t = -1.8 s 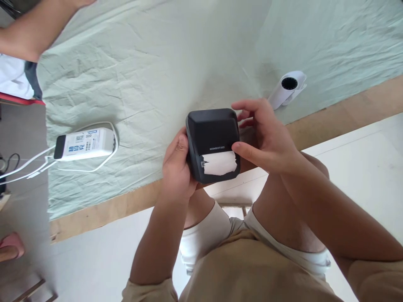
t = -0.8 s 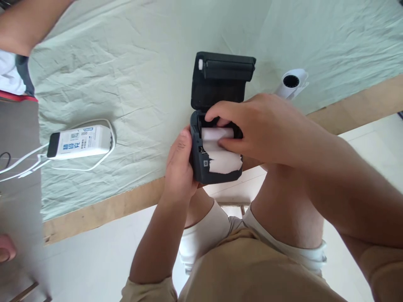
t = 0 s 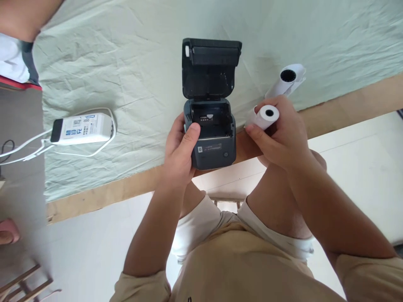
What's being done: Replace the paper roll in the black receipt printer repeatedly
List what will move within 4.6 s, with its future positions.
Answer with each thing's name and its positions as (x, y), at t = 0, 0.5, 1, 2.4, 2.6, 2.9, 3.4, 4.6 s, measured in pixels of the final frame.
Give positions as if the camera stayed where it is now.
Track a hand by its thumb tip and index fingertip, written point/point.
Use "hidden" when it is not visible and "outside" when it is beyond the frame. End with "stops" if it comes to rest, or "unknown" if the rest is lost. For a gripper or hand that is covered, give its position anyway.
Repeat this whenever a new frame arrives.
black receipt printer: (210, 134) (212, 133) (213, 136) (209, 137) (209, 136) (208, 135) (206, 126) (213, 133)
white paper roll with narrow core: (264, 117) (262, 113) (251, 107) (242, 95) stops
white paper roll with wide black core: (285, 83) (285, 83) (285, 83) (215, 117) (209, 123) (205, 124) hidden hidden
right hand: (244, 127)/(250, 116) (252, 123)/(253, 101) (247, 122)/(238, 94) (218, 121)/(216, 120) (219, 120)/(219, 131) (207, 157)/(216, 153) (240, 113)/(255, 99) (223, 134)/(254, 137)

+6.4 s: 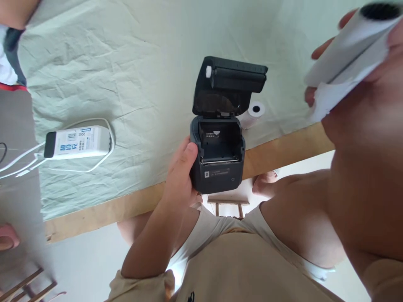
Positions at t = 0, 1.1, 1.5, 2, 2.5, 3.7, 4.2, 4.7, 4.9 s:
white paper roll with narrow core: (253, 113) (252, 112) (251, 119) (272, 106) (222, 136) hidden hidden hidden hidden
white paper roll with wide black core: (349, 52) (284, 93) stops
left hand: (194, 133)/(209, 133) (197, 135)/(211, 138) (189, 132)/(208, 137) (197, 135)/(210, 137) (213, 138)/(213, 137) unknown
right hand: (339, 43)/(322, 48) (248, 127)/(253, 103) (252, 129)/(243, 114) (254, 127)/(268, 92) (232, 134)/(232, 146) (243, 151)/(239, 117) (225, 154)/(219, 119) stops

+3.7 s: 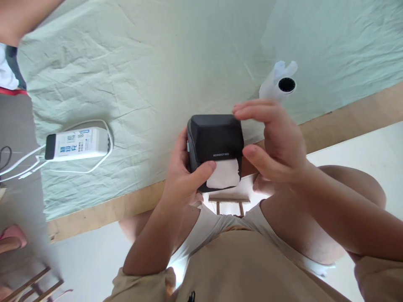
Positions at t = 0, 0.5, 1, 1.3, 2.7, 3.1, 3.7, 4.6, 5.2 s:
white paper roll with narrow core: hidden hidden hidden hidden hidden (214, 140) (246, 125) (242, 118) (242, 116)
right hand: (237, 148)/(233, 114) (221, 152)/(215, 117) (222, 153)/(215, 114) (223, 153)/(214, 116) (227, 153)/(226, 133) (242, 119)/(245, 124) (252, 134)/(237, 100) (238, 129)/(232, 100) (269, 105)/(268, 81)

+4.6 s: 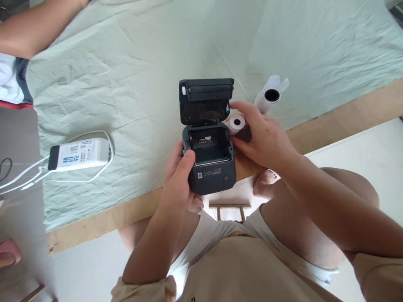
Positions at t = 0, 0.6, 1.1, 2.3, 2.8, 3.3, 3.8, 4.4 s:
white paper roll with wide black core: (268, 98) (265, 101) (260, 104) (292, 76) (214, 148) (211, 151) (212, 153) hidden
left hand: (195, 141)/(199, 143) (195, 143)/(199, 139) (194, 143)/(199, 143) (196, 143)/(198, 140) (196, 143)/(202, 146) (211, 157)/(200, 143) (213, 163)/(198, 141) (209, 152)/(199, 139)
right hand: (232, 135)/(225, 110) (260, 112)/(257, 92) (255, 116)/(252, 93) (262, 109)/(289, 51) (224, 140)/(219, 155) (218, 183)/(221, 180) (243, 139)/(248, 86) (226, 151)/(250, 159)

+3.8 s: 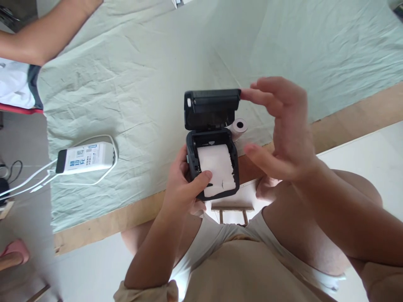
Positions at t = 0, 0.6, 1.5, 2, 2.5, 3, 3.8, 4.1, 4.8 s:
left hand: (215, 167)/(200, 144) (211, 156)/(201, 143) (209, 154)/(203, 145) (208, 153)/(203, 143) (208, 153)/(201, 142) (211, 153)/(203, 142) (205, 154)/(204, 144) unknown
right hand: (244, 143)/(249, 92) (228, 154)/(252, 163) (225, 158)/(251, 161) (224, 158)/(250, 160) (240, 149)/(248, 155) (239, 151)/(233, 161) (238, 168)/(247, 167) (236, 167)/(245, 167) (246, 149)/(235, 154)

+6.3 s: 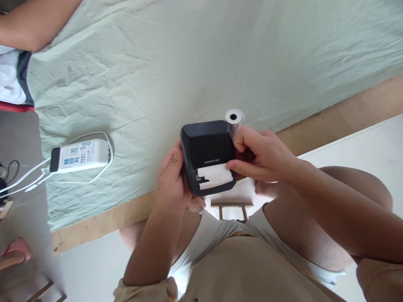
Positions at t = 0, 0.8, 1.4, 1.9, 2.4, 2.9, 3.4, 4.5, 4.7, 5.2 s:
white paper roll with narrow core: (234, 121) (234, 121) (234, 121) (234, 121) (234, 121) (237, 117) (247, 121) (210, 142) (216, 137) (227, 118)
white paper roll with wide black core: hidden (209, 146) (211, 150) (309, 75) (274, 94) (277, 90) stops
left hand: (182, 138)/(194, 153) (185, 140)/(194, 144) (186, 141)/(198, 140) stops
right hand: (225, 162)/(247, 151) (234, 126)/(241, 133) (221, 151)/(205, 142) (282, 71)/(292, 80) (263, 108)/(273, 76) (232, 129)/(224, 100) (241, 128)/(239, 114) (219, 140)/(207, 145) (227, 124)/(213, 134) (220, 135)/(230, 117)

